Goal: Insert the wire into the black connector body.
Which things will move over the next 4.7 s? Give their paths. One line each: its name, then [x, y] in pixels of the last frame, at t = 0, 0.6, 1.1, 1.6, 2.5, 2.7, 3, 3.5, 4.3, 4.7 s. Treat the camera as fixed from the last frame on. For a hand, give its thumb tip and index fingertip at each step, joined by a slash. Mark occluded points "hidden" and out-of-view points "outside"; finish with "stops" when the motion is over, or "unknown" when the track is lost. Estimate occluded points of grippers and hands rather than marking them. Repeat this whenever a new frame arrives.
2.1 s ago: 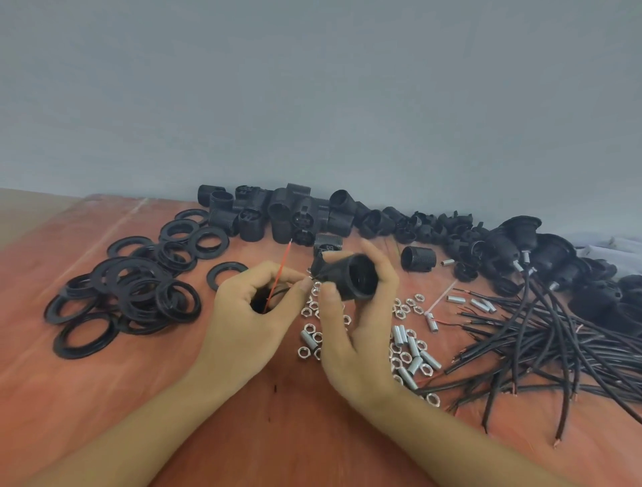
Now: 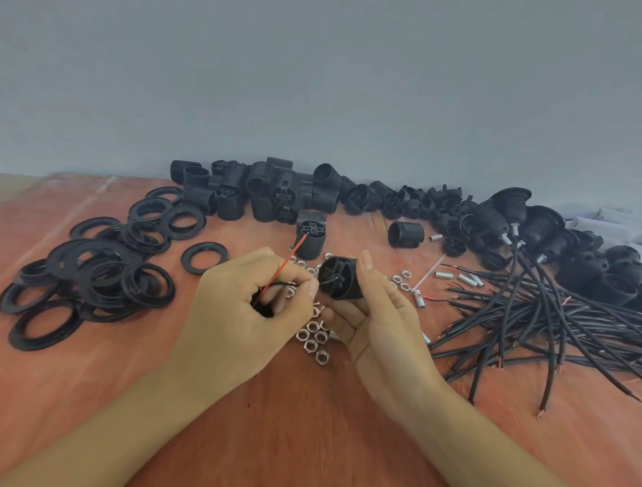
black threaded socket body: [341, 278] [347, 277] [349, 277] [348, 280] [346, 281] [356, 283] [349, 289] [357, 288] [354, 286] [350, 288]
black cable with red lead: hidden hidden [278, 277] [283, 283] [288, 295] [303, 275] [285, 290] [299, 291] [293, 292] [289, 293]
right hand: [358, 258]/[329, 274] [349, 265]/[336, 255] [340, 283]/[345, 253] [331, 287]/[349, 257] [330, 277]/[339, 256] [358, 266]/[355, 252] [359, 274]/[348, 255] [369, 272]/[358, 255] [358, 278]/[350, 252] [336, 282]/[344, 257]

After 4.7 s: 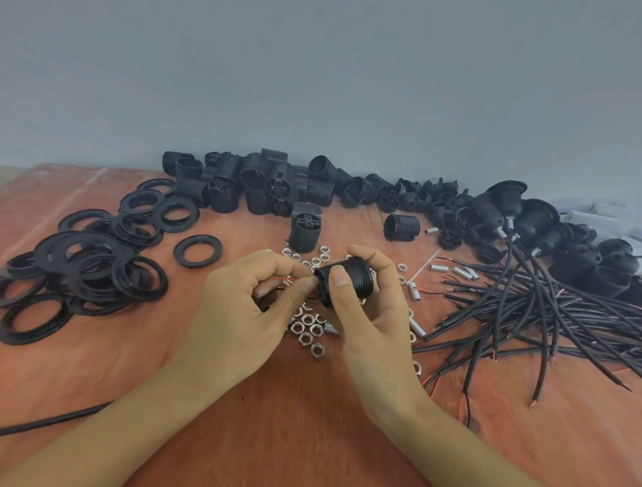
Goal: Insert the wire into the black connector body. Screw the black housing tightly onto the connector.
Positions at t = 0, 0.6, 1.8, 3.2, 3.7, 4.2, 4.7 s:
black threaded socket body: [345, 280] [349, 275] [347, 276] [340, 264] [342, 264] [340, 270] [357, 288]
black cable with red lead: [283, 285] [272, 281] [273, 286] [43, 399] [42, 409] [42, 408] [34, 413]
black socket cap with metal stem: [264, 298] [252, 289] [258, 297] [295, 299] [299, 283] [307, 290] [329, 300]
left hand: [318, 277]/[315, 280] [318, 268]/[312, 272] [314, 276]/[319, 280] [337, 314]/[338, 240] [342, 303]/[338, 261] [346, 299]/[348, 243] [333, 306]/[358, 274]
right hand: [331, 274]/[339, 249] [336, 271]/[343, 246] [330, 274]/[345, 245] [361, 255]/[338, 226] [360, 254]/[344, 230] [347, 254]/[337, 226] [335, 250]/[333, 277]

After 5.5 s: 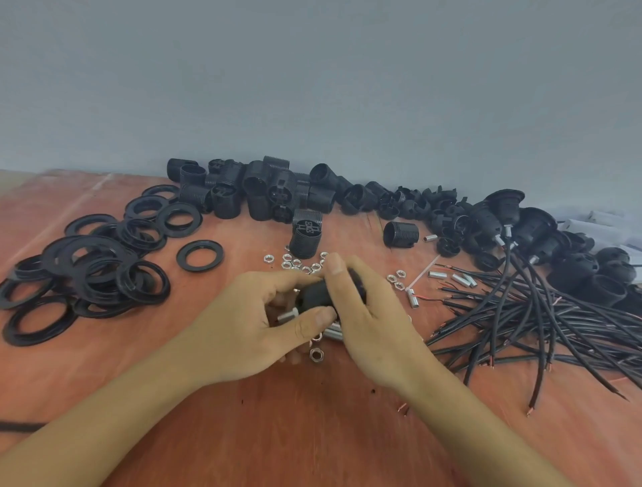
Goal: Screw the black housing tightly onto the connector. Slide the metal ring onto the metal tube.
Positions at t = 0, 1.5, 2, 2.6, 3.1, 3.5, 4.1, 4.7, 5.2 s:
black threaded socket body: [339, 291] [302, 272] [309, 292] [292, 262] [283, 247] [308, 269] [514, 152] [497, 192] [484, 224]
black cable with red lead: [20, 427] outside outside outside outside outside [504, 341] [519, 331] [532, 321]
black socket cap with metal stem: [311, 300] [273, 287] [279, 298] [261, 271] [252, 260] [276, 281] hidden hidden [496, 236]
black plastic ring: [200, 256] [322, 259] [333, 285] [316, 258] [303, 241] [330, 263] [508, 138] [489, 181] [475, 213]
left hand: [334, 309]/[343, 291] [299, 297]/[297, 260] [303, 311]/[309, 266] [284, 279]/[286, 238] [278, 267]/[274, 226] [301, 289]/[299, 238] [239, 244]/[266, 264] [294, 240]/[292, 237] [278, 265]/[278, 261]
right hand: [327, 252]/[310, 289] [333, 282]/[337, 294] [334, 294]/[336, 255] [369, 229]/[333, 301] [353, 246]/[356, 326] [292, 290]/[299, 257] [473, 151]/[492, 149] [438, 216]/[474, 170] [312, 291]/[317, 267]

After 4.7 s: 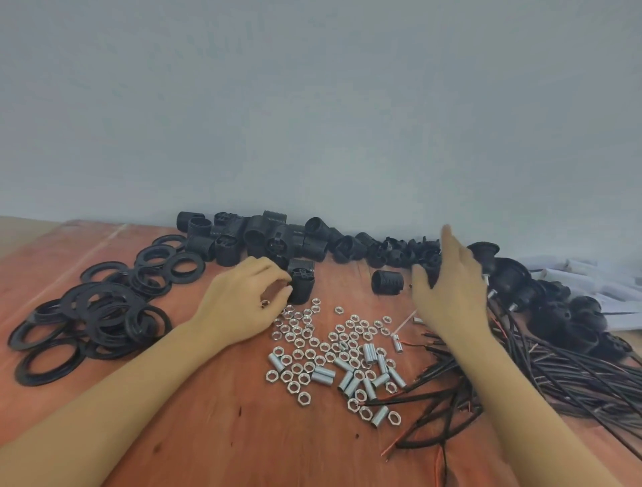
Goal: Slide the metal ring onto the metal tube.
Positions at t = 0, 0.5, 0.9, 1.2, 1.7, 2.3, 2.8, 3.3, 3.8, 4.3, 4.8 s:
black threaded socket body: [464, 246] [453, 276] stops
black cable with red lead: [481, 376] [487, 363] stops
black plastic ring: [456, 236] [444, 267] stops
black threaded socket body: [300, 286] [300, 286] [299, 285] [284, 292] [252, 296] [235, 298] [236, 290] stops
threaded metal tube: [396, 342] [396, 342] hidden hidden hidden [392, 331] [386, 322] [379, 312] [349, 320] [338, 318] [309, 318]
metal hex nut: hidden hidden hidden hidden hidden hidden hidden hidden hidden [292, 345] [300, 315]
left hand: [287, 288]/[286, 285] [272, 311]/[273, 307] [308, 311]/[311, 272] [297, 306]/[292, 270] [264, 310]/[252, 286] [240, 308]/[242, 283] [273, 328]/[274, 309] [291, 363]/[295, 351] [304, 352]/[292, 353] [307, 346]/[300, 350] [296, 323]/[307, 308]
right hand: [417, 267]/[446, 227] [302, 336]/[308, 313] [336, 324]/[332, 303] [360, 321]/[354, 306] [385, 315]/[397, 319] [372, 329]/[384, 330] [383, 312]/[378, 304] [382, 295]/[372, 282] [349, 306]/[333, 307] [338, 302]/[327, 315] [318, 327]/[309, 318]

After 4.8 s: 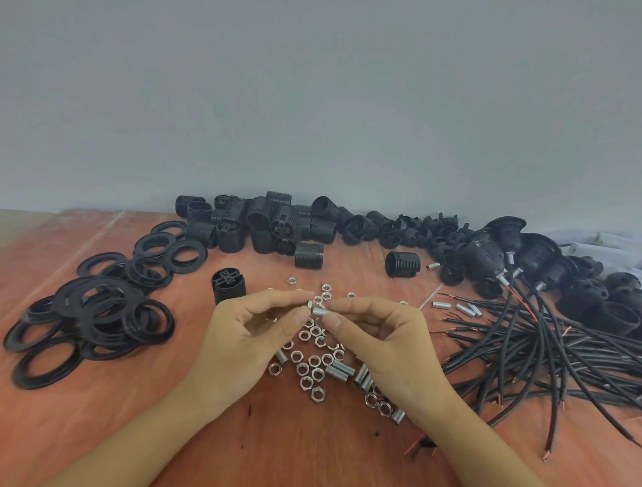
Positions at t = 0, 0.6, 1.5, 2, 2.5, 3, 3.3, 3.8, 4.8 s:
right hand: [330, 319]/[321, 309] [328, 323]/[318, 311] [316, 329]/[315, 318] [340, 300]/[327, 354] [314, 322]/[327, 349] [327, 299]/[322, 352] [321, 311]/[314, 349] [313, 317]/[310, 341] [311, 328]/[315, 320]

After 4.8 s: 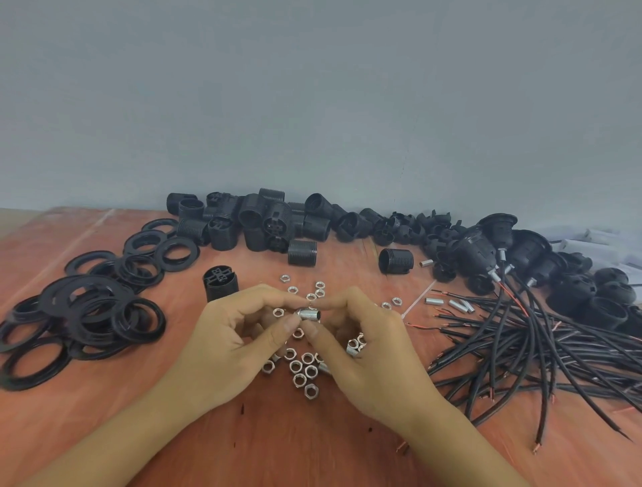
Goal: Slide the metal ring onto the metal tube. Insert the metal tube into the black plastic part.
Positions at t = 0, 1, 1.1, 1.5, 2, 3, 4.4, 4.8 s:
threaded metal tube: [310, 314] [308, 319] [304, 318] [282, 294] [272, 285] [302, 317] [296, 305] [311, 338]
metal hex nut: [299, 313] [301, 317] [298, 316] [275, 289] [266, 285] [298, 317] [293, 305] [313, 337]
black domed plastic cap: hidden hidden hidden hidden hidden [317, 316] [310, 306] [330, 343]
left hand: [302, 320]/[311, 303] [301, 323]/[315, 309] [299, 322]/[312, 309] [271, 295]/[290, 288] [268, 290]/[289, 269] [295, 326]/[303, 316] [291, 317]/[296, 305] [306, 343]/[313, 334]
right hand: [303, 325]/[308, 317] [315, 308]/[321, 345] [309, 315]/[317, 346] [375, 237]/[370, 243] [385, 240]/[387, 235] [320, 341]/[321, 289] [318, 316]/[314, 294] [325, 294]/[356, 361]

